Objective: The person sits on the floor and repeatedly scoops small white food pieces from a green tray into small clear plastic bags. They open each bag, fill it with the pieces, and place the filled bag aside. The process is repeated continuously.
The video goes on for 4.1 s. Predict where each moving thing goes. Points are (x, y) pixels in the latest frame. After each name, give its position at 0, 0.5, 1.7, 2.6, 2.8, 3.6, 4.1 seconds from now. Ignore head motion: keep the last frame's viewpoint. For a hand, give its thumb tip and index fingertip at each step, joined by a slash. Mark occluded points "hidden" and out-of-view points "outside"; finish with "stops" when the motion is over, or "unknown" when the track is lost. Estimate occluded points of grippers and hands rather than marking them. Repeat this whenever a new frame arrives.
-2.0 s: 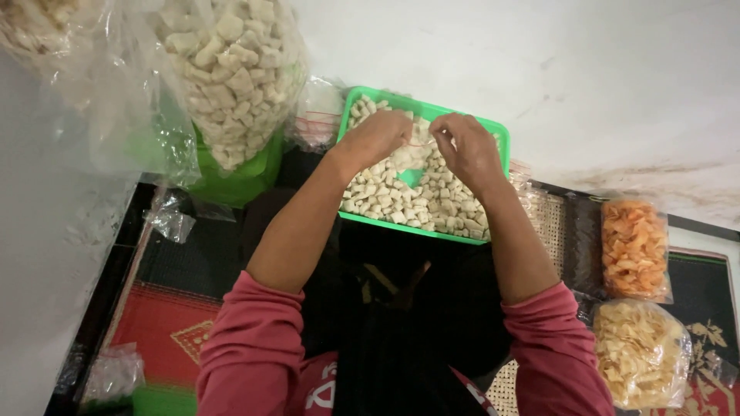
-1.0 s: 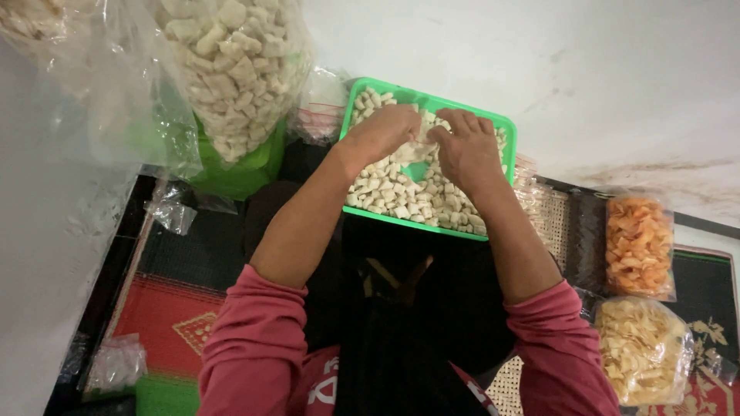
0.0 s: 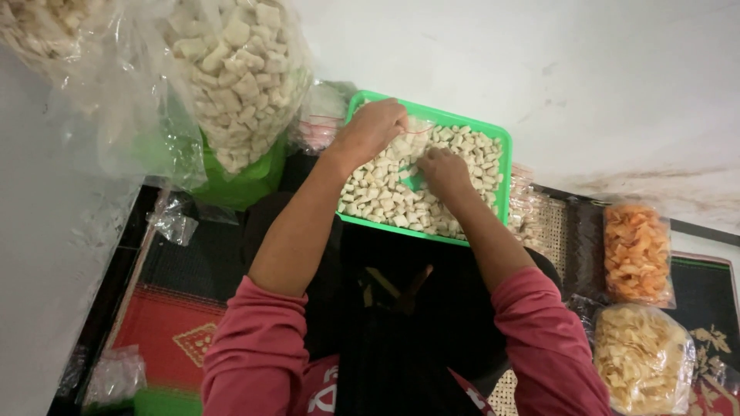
small clear zip bag: (410, 140) (418, 143) (413, 152) (411, 156) (411, 157) (414, 159) (432, 160)
left hand: (404, 131)/(399, 128) (411, 136)/(410, 135) (413, 144)/(411, 139) (418, 142)/(414, 138) (419, 143)/(412, 144) (420, 148)/(415, 144) (423, 151)/(423, 145)
right hand: (426, 171)/(422, 167) (447, 128)/(445, 115) (426, 150)/(422, 147) (427, 159)/(428, 153) (426, 160)/(424, 152) (422, 161)/(428, 144) (447, 160)/(449, 153)

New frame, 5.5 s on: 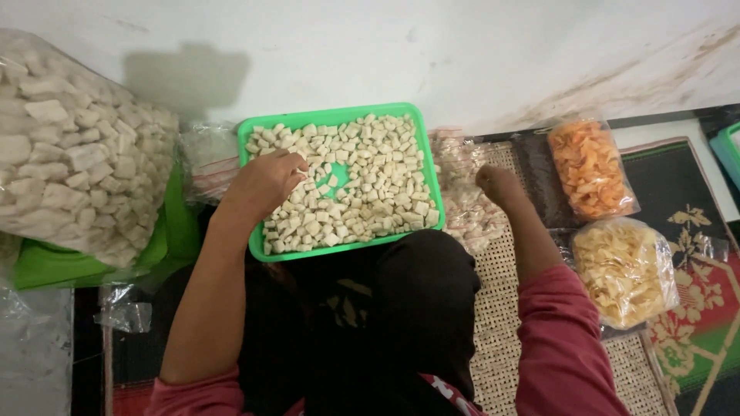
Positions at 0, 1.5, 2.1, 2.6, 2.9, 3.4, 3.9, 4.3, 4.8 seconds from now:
small clear zip bag: hidden hidden hidden (211, 102) (318, 86) (314, 134) (323, 165) (347, 171) (336, 179)
left hand: (303, 179)/(304, 173) (284, 117)/(290, 109) (283, 122)/(292, 121) (268, 109)/(277, 92) (315, 124)/(290, 73) (314, 140)/(303, 137) (330, 173)/(316, 169) (328, 193)/(329, 188) (329, 175)/(334, 158)
right hand: (476, 182)/(477, 178) (214, 162)/(216, 136) (223, 142)/(231, 135) (214, 107)/(221, 110) (324, 84)/(323, 92) (337, 134)/(337, 104) (340, 170)/(328, 159) (364, 162)/(368, 154) (345, 170)/(343, 165)

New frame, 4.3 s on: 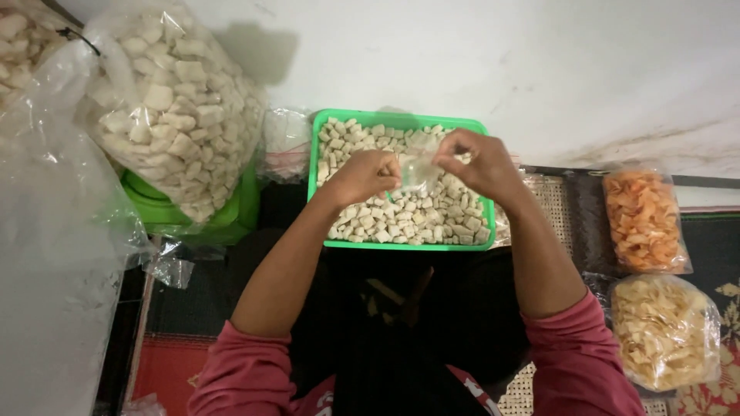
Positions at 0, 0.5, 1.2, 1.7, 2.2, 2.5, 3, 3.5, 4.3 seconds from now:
small clear zip bag: (417, 169) (407, 174) (390, 141) (398, 151) (399, 154) (401, 154) (399, 157) (399, 157) (402, 166)
left hand: (396, 185)/(396, 181) (404, 169)/(412, 154) (372, 150)/(369, 152) (378, 152)/(376, 158) (382, 155)/(380, 162) (381, 156)/(380, 163) (382, 157)/(378, 166) (379, 156)/(375, 167) (382, 162)/(378, 174)
right hand: (435, 163)/(441, 157) (414, 168)/(414, 163) (427, 210)/(414, 212) (470, 220)/(472, 213) (441, 212)/(439, 202) (445, 220)/(442, 208) (454, 199)/(454, 195) (449, 193)/(447, 185) (450, 145)/(447, 136)

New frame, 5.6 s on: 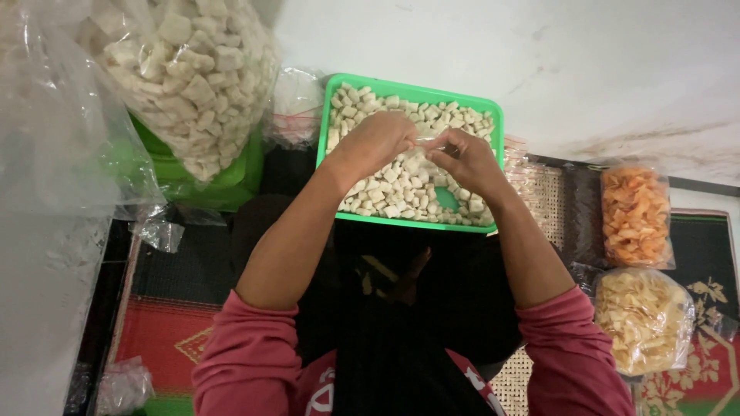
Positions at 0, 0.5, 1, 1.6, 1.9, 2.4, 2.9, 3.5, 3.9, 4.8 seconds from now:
left hand: (414, 142)/(402, 150) (400, 146)/(394, 144) (400, 136)/(394, 132) (402, 153)/(400, 150) (402, 152)/(398, 155) (410, 156)/(407, 156) (397, 141)/(390, 141) (402, 141)/(388, 147) (398, 147)/(390, 148) (402, 148)/(398, 142)
right hand: (429, 161)/(430, 152) (445, 146)/(448, 131) (430, 186)/(430, 174) (437, 145)/(436, 128) (430, 147)/(428, 148) (439, 154)/(420, 154) (458, 174)/(449, 171) (447, 181)/(448, 173) (446, 158)/(446, 152) (448, 139)/(421, 132)

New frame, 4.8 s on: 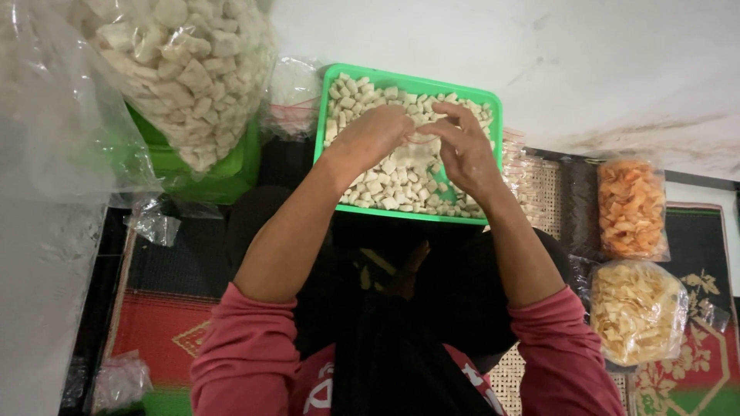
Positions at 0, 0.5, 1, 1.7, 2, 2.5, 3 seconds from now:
left hand: (400, 143)/(396, 137) (408, 134)/(405, 117) (398, 126)/(391, 131) (410, 135)/(404, 138) stops
right hand: (446, 134)/(419, 126) (457, 142)/(449, 142) (439, 181)/(428, 170) (426, 135)/(422, 128) (427, 143)/(428, 124) (430, 145)/(424, 132) (439, 141)/(426, 130)

